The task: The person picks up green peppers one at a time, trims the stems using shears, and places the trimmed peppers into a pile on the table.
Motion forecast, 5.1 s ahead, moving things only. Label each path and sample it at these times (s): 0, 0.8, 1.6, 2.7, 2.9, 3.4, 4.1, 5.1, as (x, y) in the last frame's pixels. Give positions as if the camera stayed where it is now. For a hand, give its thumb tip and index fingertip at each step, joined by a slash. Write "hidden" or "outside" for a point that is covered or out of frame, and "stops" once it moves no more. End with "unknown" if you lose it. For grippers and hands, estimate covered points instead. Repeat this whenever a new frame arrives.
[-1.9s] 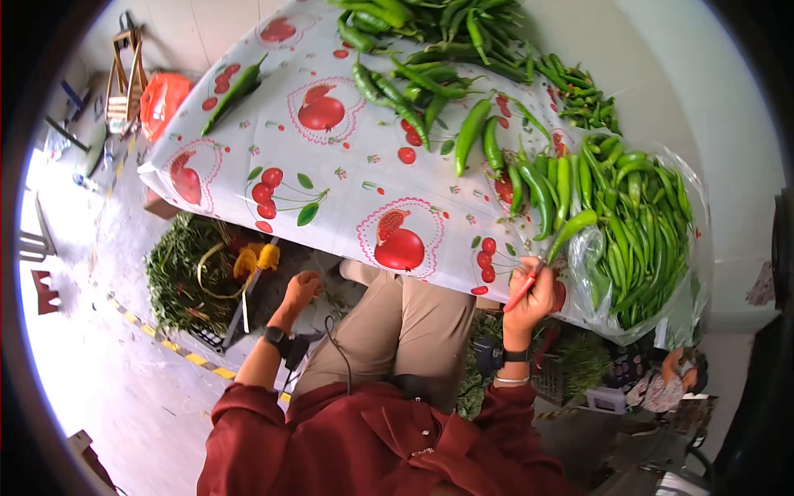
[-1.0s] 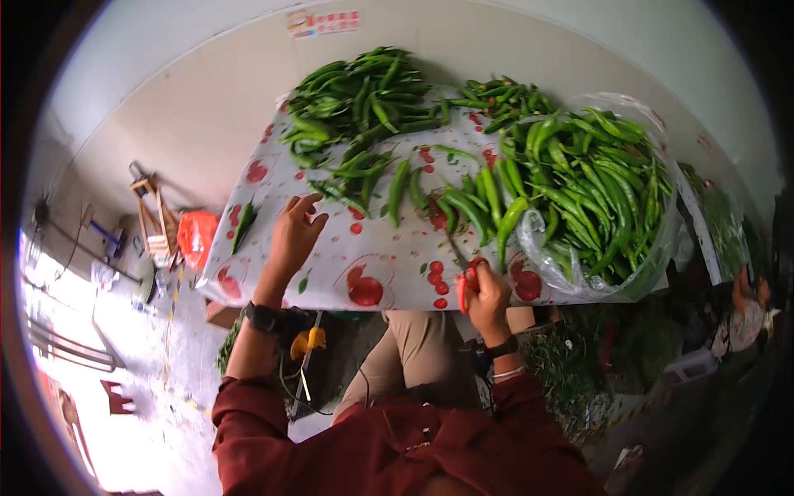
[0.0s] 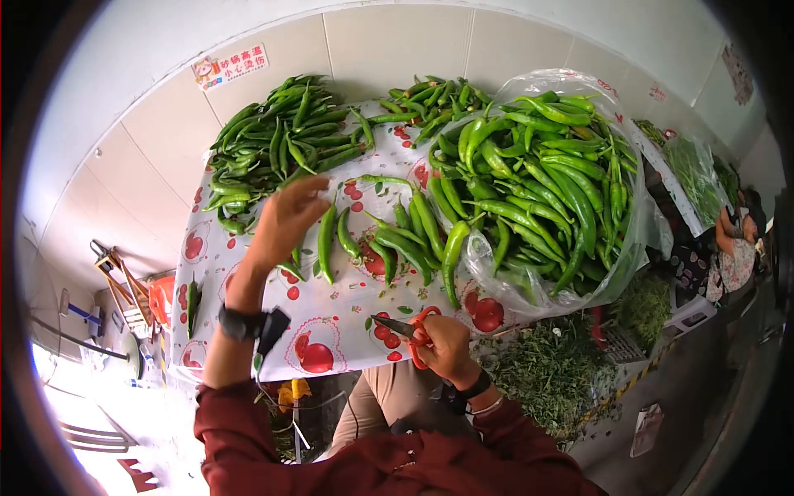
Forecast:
red-handled shears: (412, 332) (372, 317) (383, 316) (272, 379) (271, 369) (195, 392) (257, 269) (250, 285)
long green pepper: (270, 261) (270, 261) (276, 290) (260, 298) (261, 298) (258, 300) (229, 301) (207, 315)
left hand: (324, 204)/(324, 182) (267, 311)/(266, 302) (264, 317)/(262, 299) (246, 332)/(252, 318) (250, 335)/(251, 319) (248, 335)/(246, 322) (225, 335)/(226, 321) (207, 356)/(197, 338)
right hand: (410, 340)/(421, 334) (366, 326)/(380, 326) (369, 326)/(377, 321) (271, 411)/(272, 377) (267, 401)/(269, 368) (211, 418)/(222, 376) (244, 291)/(244, 287) (247, 305)/(267, 288)

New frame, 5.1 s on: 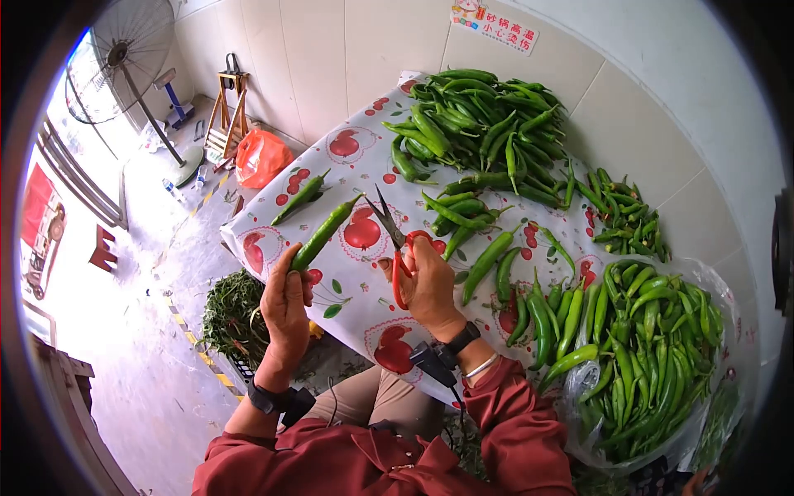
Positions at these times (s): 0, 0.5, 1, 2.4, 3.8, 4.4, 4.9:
red-handled shears: (398, 246) (396, 247) (396, 245) (411, 242) (408, 241) (410, 235) (424, 236)
slender green pepper: (300, 197) (300, 197) (300, 197) (300, 197) (332, 152) hidden hidden
long green pepper: (325, 232) (332, 246) (337, 245) (291, 195) (384, 171) (534, 67) (358, 220)
left hand: (294, 273)/(297, 247) (300, 281)/(305, 256) (305, 283)/(309, 258) (285, 215)/(278, 205) (345, 190)/(357, 207) (517, 105)/(511, 116) (343, 236)/(337, 218)
right hand: (380, 261)/(411, 262) (380, 263)/(410, 262) (381, 263)/(406, 259) (395, 249)/(406, 257) (399, 249)/(406, 252) (397, 248)/(409, 256) (411, 239)/(416, 254)

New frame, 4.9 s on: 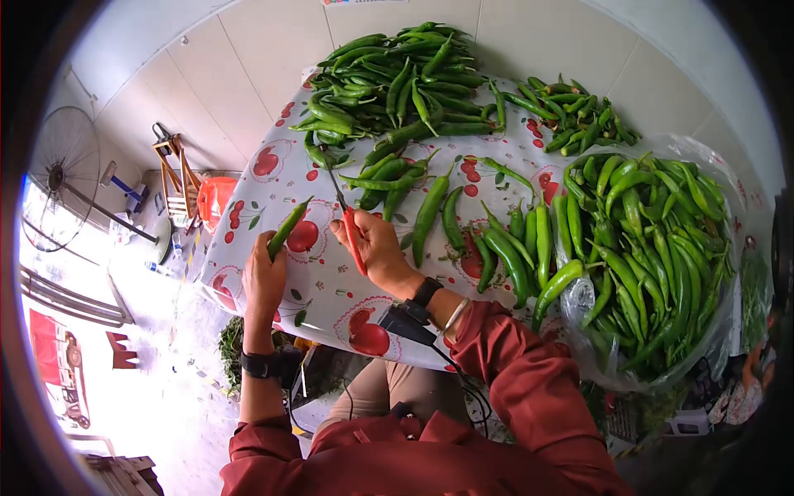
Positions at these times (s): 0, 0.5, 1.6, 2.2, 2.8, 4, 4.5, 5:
red-handled shears: (346, 217) (365, 208) (376, 199) (380, 194) (372, 199) (341, 217) (338, 222) (344, 217)
long green pepper: (287, 228) hidden hidden (318, 250) stops
long-stemmed green pepper: (376, 184) (376, 184) (376, 184) (397, 166) (320, 201) (265, 223) (279, 230) (283, 232)
left hand: (285, 247)/(274, 234) (344, 205)/(345, 171) (355, 198)/(364, 164) (369, 191)/(378, 162) (302, 221)/(304, 204) (275, 245)/(268, 232) (289, 251)/(281, 235) (290, 253)/(283, 239)
right hand: (334, 226)/(347, 237) (348, 209)/(354, 226) (360, 199)/(363, 219) (367, 193)/(368, 216) (358, 202)/(359, 221) (322, 239)/(331, 226) (319, 245)/(330, 225) (330, 232)/(337, 236)

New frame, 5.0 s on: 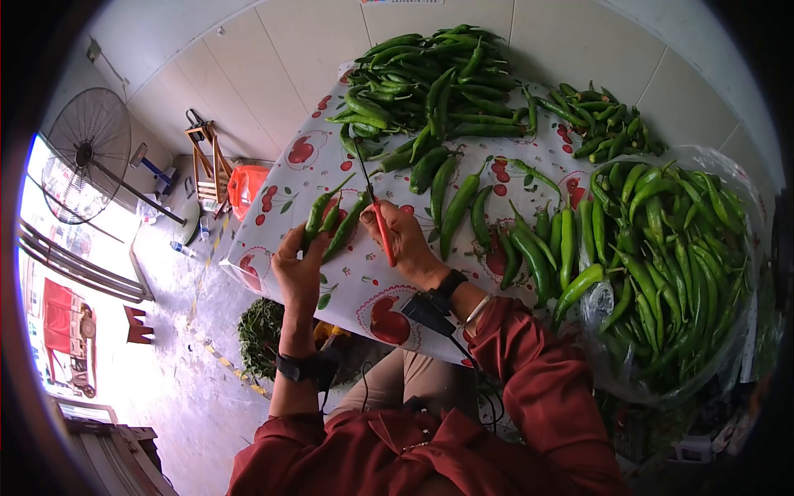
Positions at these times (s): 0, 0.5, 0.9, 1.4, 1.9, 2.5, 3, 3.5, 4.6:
red-handled shears: (376, 206) (373, 208) (369, 212) (363, 217) (376, 206) (390, 202) (393, 195) (383, 201) (388, 200)
slender green pepper: (330, 219) (297, 213) (271, 207) (294, 206) (296, 209) (342, 222) stops
long-stemmed green pepper: (315, 216) (319, 221) (295, 209) (320, 212) (321, 215) (349, 231) stops
curled green pepper: (351, 145) (351, 145) (351, 145) (351, 145) (351, 145) (351, 145) (365, 148) (336, 158) (319, 180)
left hand: (320, 236)/(314, 223) (317, 236)/(310, 224) (280, 227)/(291, 213) (300, 225)/(312, 213) (305, 227)/(312, 219) (333, 228)/(322, 200) (352, 159)/(368, 144) (338, 169)/(344, 154) (324, 191)/(326, 177)
right hand: (361, 218)/(367, 224) (354, 220)/(360, 220) (353, 225)/(356, 226) (350, 229)/(349, 231) (366, 210)/(366, 231) (377, 199)/(376, 222) (382, 197)/(377, 215) (368, 203)/(365, 214) (376, 199)/(372, 224)

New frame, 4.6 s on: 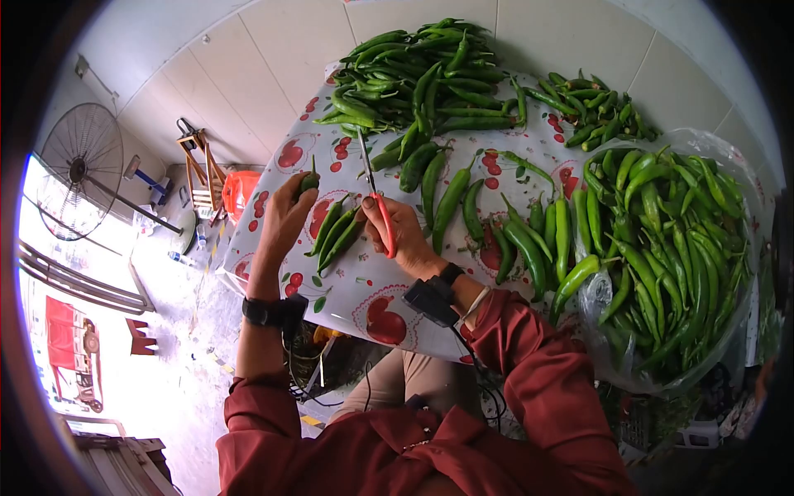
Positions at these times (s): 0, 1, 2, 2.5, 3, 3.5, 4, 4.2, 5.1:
curled green pepper: (308, 184) hidden (323, 210) stops
dark green pepper: (386, 159) (381, 152) (300, 175) (302, 174) (324, 183) (312, 186) (330, 184) (331, 191) (332, 203)
thin curved green pepper: hidden hidden (365, 170) (365, 170) (365, 170) (365, 170) (365, 170) (365, 170) (338, 122)
left hand: (313, 194)/(315, 180) (364, 160)/(358, 148) (262, 131)/(273, 127) (319, 177)/(305, 156) (333, 188)/(321, 168) (325, 190)/(311, 170) (341, 189)/(327, 170) (340, 195)/(322, 172) (338, 139)/(321, 108)
right hand: (364, 200)/(362, 225) (370, 195)/(366, 216) (369, 196)/(372, 220) (347, 219)/(357, 210) (349, 219)/(355, 214) (351, 219)/(361, 227) (368, 198)/(379, 223) (368, 197)/(379, 223) (369, 197)/(371, 217)

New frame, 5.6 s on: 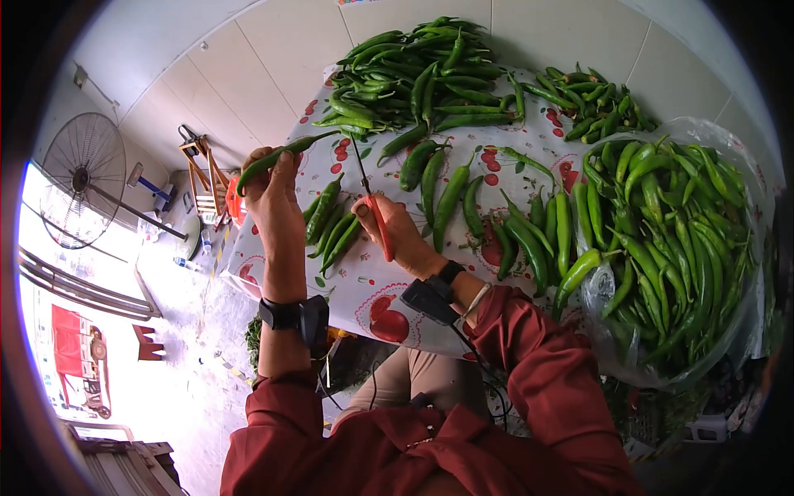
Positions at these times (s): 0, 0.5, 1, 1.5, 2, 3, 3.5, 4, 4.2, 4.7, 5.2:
red-handled shears: (371, 201) (372, 200) (374, 200) (383, 196) (384, 195) (391, 190) (387, 193) (367, 202) (368, 203) (371, 201) (386, 193)
thin curved green pepper: (273, 157) (292, 172) (306, 189) (324, 207) hidden hidden hidden hidden hidden hidden hidden
thick green pepper: (403, 140) (403, 140) (403, 140) (403, 140) (403, 140) (407, 137) (312, 152) (287, 184) (293, 188) (298, 194) (324, 231)
left hand: (281, 156)/(269, 147) (298, 173)/(288, 168) (312, 187)/(301, 181) (312, 210)/(323, 202) (321, 230)/(337, 214) (387, 157)/(386, 148) (329, 170)/(334, 164) (318, 171)/(311, 166) (328, 177)/(321, 171) (329, 181)/(321, 177) (331, 221)/(337, 213)
right hand: (352, 207)/(360, 220) (354, 206)/(360, 218) (359, 205)/(367, 223) (370, 194)/(380, 221) (370, 194)/(377, 218) (379, 189)/(376, 206) (373, 193)/(373, 209) (348, 216)/(358, 208) (350, 216)/(357, 209) (358, 209)/(362, 217) (372, 192)/(377, 215)

